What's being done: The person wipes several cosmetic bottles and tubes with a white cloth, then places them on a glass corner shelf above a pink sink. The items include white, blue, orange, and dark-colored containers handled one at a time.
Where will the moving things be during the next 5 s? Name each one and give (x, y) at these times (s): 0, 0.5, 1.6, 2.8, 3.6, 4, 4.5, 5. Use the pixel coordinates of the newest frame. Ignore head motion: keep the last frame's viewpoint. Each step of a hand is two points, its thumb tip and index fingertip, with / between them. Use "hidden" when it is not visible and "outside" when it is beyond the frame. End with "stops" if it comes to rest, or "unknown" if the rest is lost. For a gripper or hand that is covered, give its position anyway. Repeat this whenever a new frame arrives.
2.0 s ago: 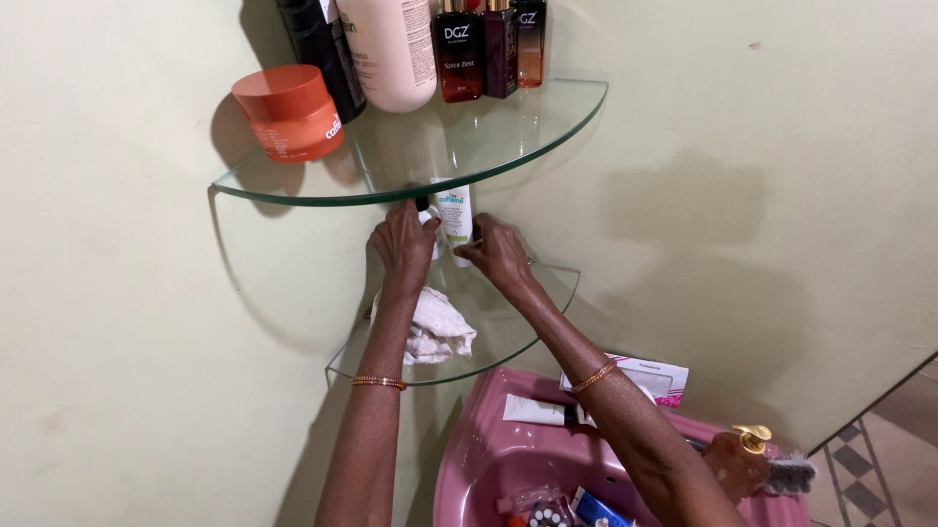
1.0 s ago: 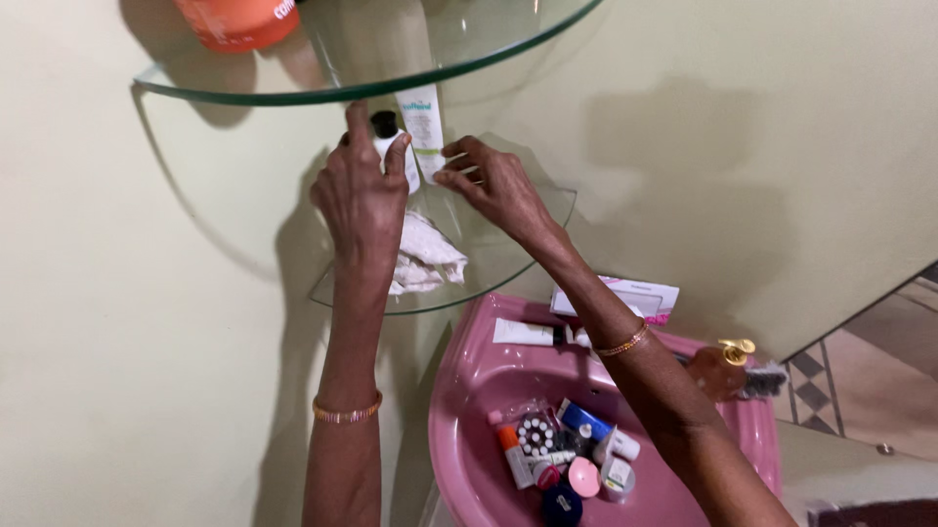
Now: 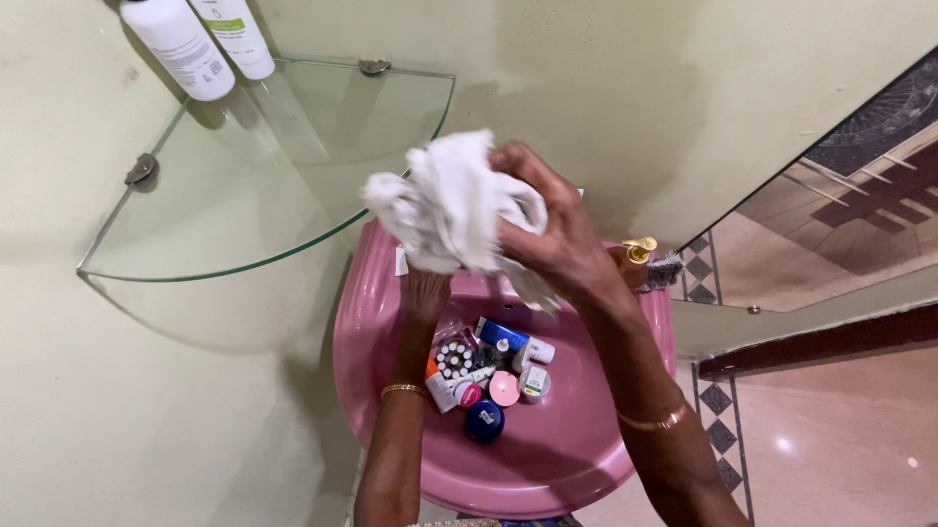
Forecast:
white cloth: (457, 208) (509, 245) (233, 154) (271, 168) (258, 27) (248, 109) (177, 61) (138, 72)
white tube with black cap: (403, 261) (440, 281) (286, 234) (145, 116) (91, 99) (79, 111) (150, 84) (134, 86)
left hand: (446, 275)/(449, 251) (451, 296)/(428, 262) (253, 219)/(260, 170) (14, 126)/(92, 80) (101, 117)/outside (1, 48)/(72, 79) (79, 43)/(143, 42) outside/(90, 20)
right hand: (492, 232)/(485, 172) (527, 254)/(528, 214) (221, 133)/(206, 91) (219, 184)/(242, 134) (196, 39)/(212, 0) (212, 46)/(230, 36) (122, 70)/(145, 57) (102, 66)/(116, 30)

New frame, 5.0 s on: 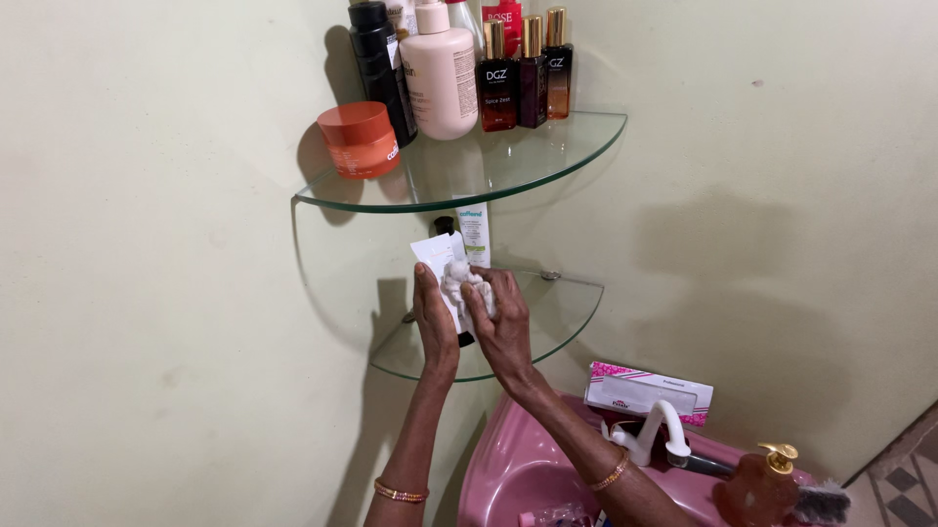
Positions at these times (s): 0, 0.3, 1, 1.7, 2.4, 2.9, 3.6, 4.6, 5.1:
white cloth: (467, 284) (485, 272) (486, 268) (481, 280) (496, 272) (460, 263) (458, 308) (505, 291) (501, 317)
white tube with black cap: (446, 284) (468, 291) (472, 282) (468, 272) (471, 287) (462, 297) (445, 283) (441, 281) (477, 303)
left hand: (421, 268)/(447, 257) (450, 279)/(468, 268) (414, 281)/(447, 248) (423, 278)/(462, 256) (461, 259)/(461, 249) (434, 267)/(463, 259) (418, 247)/(453, 242) (447, 253)/(454, 253) (505, 327)/(481, 275)
right hand: (469, 286)/(476, 269) (482, 275)/(479, 261) (497, 290)/(469, 267) (466, 299)/(463, 277) (512, 253)/(500, 244) (463, 276)/(467, 258) (467, 327)/(450, 319) (529, 249)/(506, 266) (526, 262)/(477, 258)

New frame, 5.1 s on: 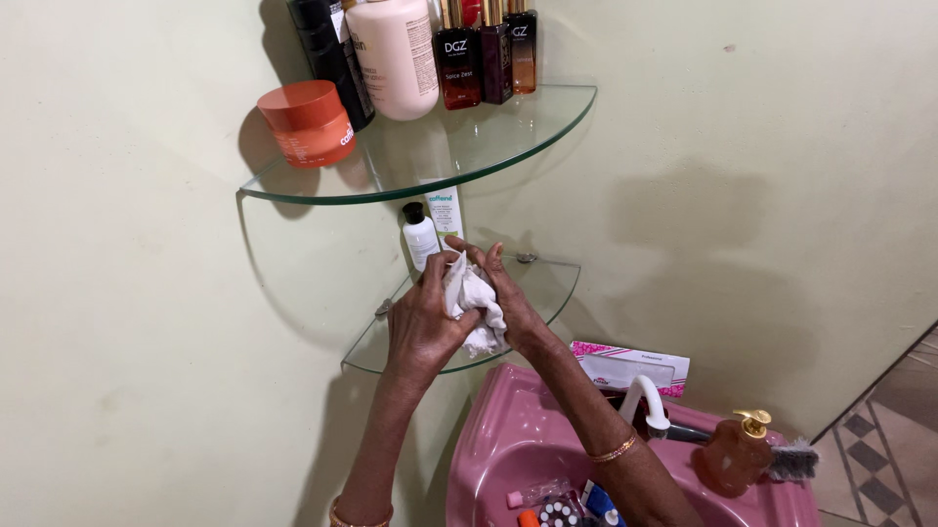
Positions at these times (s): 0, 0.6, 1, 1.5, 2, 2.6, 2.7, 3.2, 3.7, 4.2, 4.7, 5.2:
white cloth: (475, 303) (469, 278) (447, 285) (437, 266) (445, 306) (473, 293) (478, 284) (475, 275) (424, 263) (434, 259) (447, 323) (439, 318)
white tube with black cap: (448, 290) (412, 300) (425, 286) (434, 305) (415, 281) (422, 269) (418, 256) (431, 277) (427, 303) (438, 304) (423, 293) (413, 287)
left hand: (480, 313)/(452, 260) (399, 255)/(419, 253) (389, 243)/(417, 245) (385, 265)/(435, 254) (381, 246)/(410, 248) (421, 229)/(419, 231) (438, 231)/(399, 232) (403, 250)/(410, 240) (363, 286)/(404, 236) (380, 287)/(417, 248) (353, 278)/(422, 255) (379, 261)/(410, 252)
right hand: (498, 244)/(447, 242) (472, 266)/(476, 230) (460, 274)/(445, 241) (439, 296)/(420, 264) (451, 326)/(438, 298) (461, 295)/(457, 275) (461, 293)/(473, 268) (473, 302)/(464, 262) (438, 295)/(427, 256) (448, 286)/(427, 256) (456, 341)/(422, 335) (449, 335)/(418, 328)

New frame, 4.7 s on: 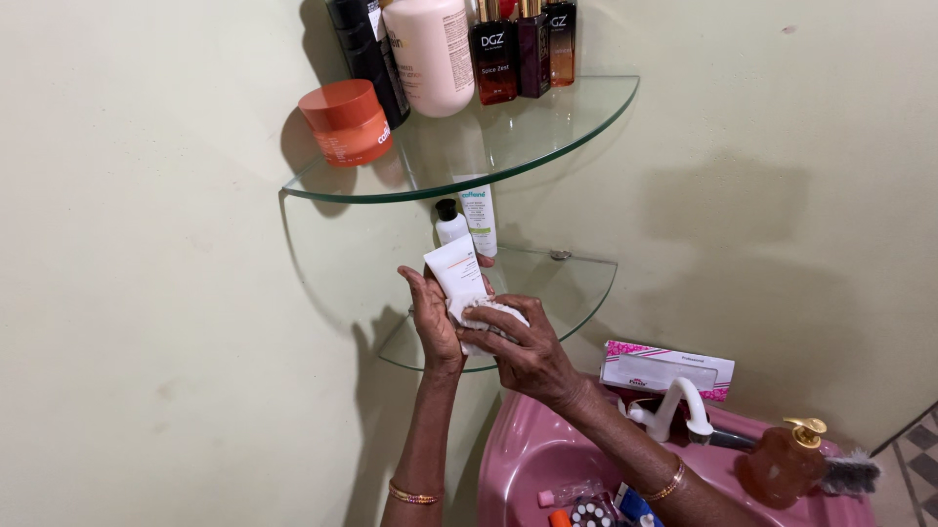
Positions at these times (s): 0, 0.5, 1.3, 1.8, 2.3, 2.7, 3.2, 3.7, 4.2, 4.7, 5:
white cloth: (487, 321) (478, 315) (506, 300) (513, 283) (548, 278) (538, 258) (506, 239) (517, 272) (535, 266) (529, 270) (526, 273)
white tube with black cap: (463, 290) (453, 284) (459, 281) (459, 247) (482, 269) (488, 272) (479, 268) (474, 262) (474, 258) (466, 259) (464, 255)
left hand: (395, 275)/(461, 252) (420, 258)/(450, 250) (411, 256)/(438, 238) (470, 233)/(457, 231) (468, 252)/(468, 235) (485, 268)/(477, 252) (489, 280)/(483, 254) (464, 253)/(461, 249) (455, 248)/(447, 237) (443, 247)/(439, 240) (448, 243)/(437, 234)
right hand: (495, 339)/(463, 331) (488, 332)/(459, 325) (496, 308)/(500, 275) (488, 298)/(516, 259) (577, 276)/(540, 271) (558, 253)/(535, 237) (509, 236)/(512, 213) (513, 263)/(507, 244) (553, 247)/(522, 251) (560, 237)/(517, 251) (517, 250)/(503, 249)

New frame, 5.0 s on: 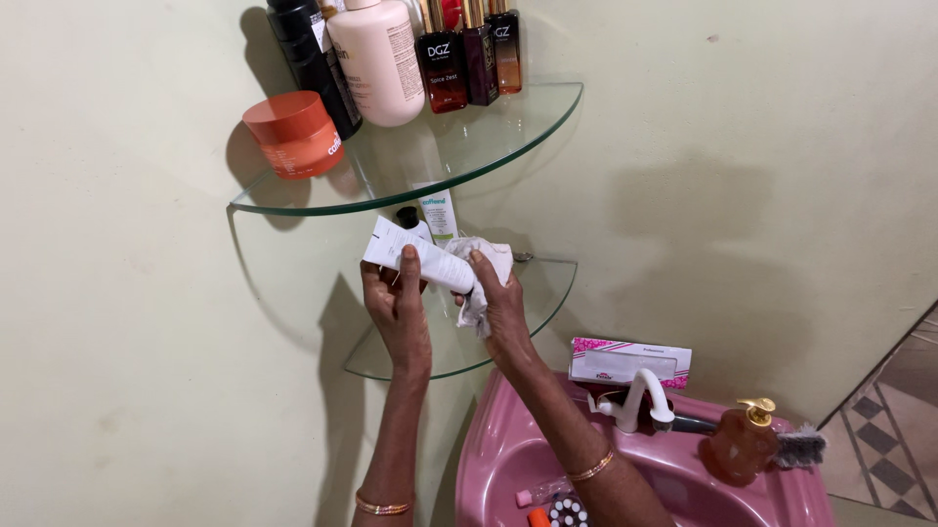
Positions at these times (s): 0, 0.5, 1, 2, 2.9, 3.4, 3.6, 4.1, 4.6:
white cloth: (485, 275) (480, 285) (432, 288) (399, 330) (446, 282) (402, 310) stops
white tube with black cap: (424, 261) (429, 271) (415, 272) (399, 278) (409, 282) (413, 251) (448, 246) (478, 223) (468, 220)
left hand: (406, 250)/(396, 241) (433, 260)/(409, 250) (377, 263)/(415, 241) (367, 259)/(390, 247) (348, 264)/(382, 251) (387, 226)/(398, 226) (435, 216)/(440, 218) (472, 271)/(465, 261) (497, 287)/(477, 267)
right hand: (476, 253)/(464, 253) (479, 254)/(460, 271) (449, 263)/(447, 228) (428, 321)/(418, 295) (471, 261)/(444, 261) (438, 299)/(441, 263) (477, 280)/(477, 241) (474, 246)/(493, 230) (472, 251)/(485, 232)

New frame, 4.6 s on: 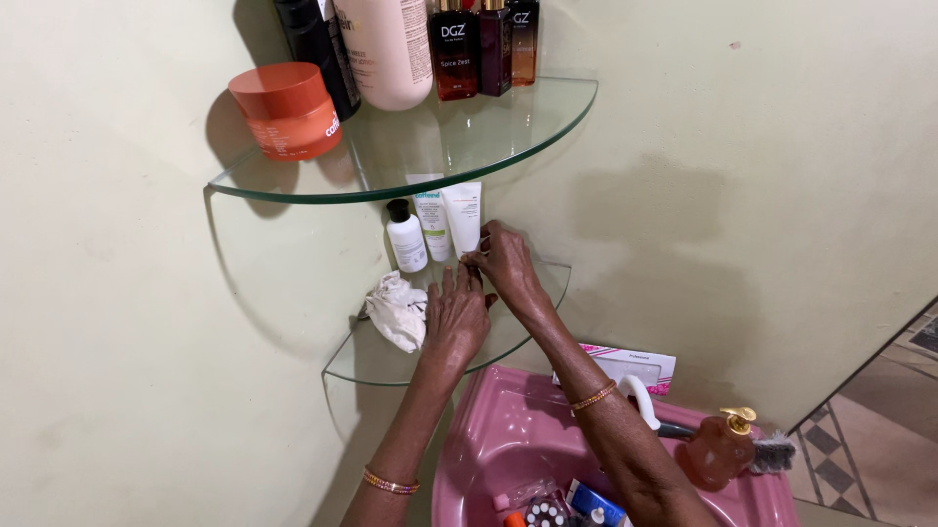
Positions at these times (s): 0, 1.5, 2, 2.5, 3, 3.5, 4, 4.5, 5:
white cloth: (396, 310) outside outside outside outside outside outside outside outside
white tube with black cap: (463, 221) hidden hidden hidden hidden hidden hidden hidden (489, 226)
blue and white face wash tube: (598, 508) (598, 508) (598, 508) (598, 508) (598, 508) (598, 508) (611, 509) (653, 515) outside
left hand: (490, 295)/(470, 272) outside outside outside outside outside/(669, 526) outside outside outside
right hand: (465, 255)/(480, 235) (682, 506)/(664, 477) outside outside outside outside outside outside outside/(631, 507)

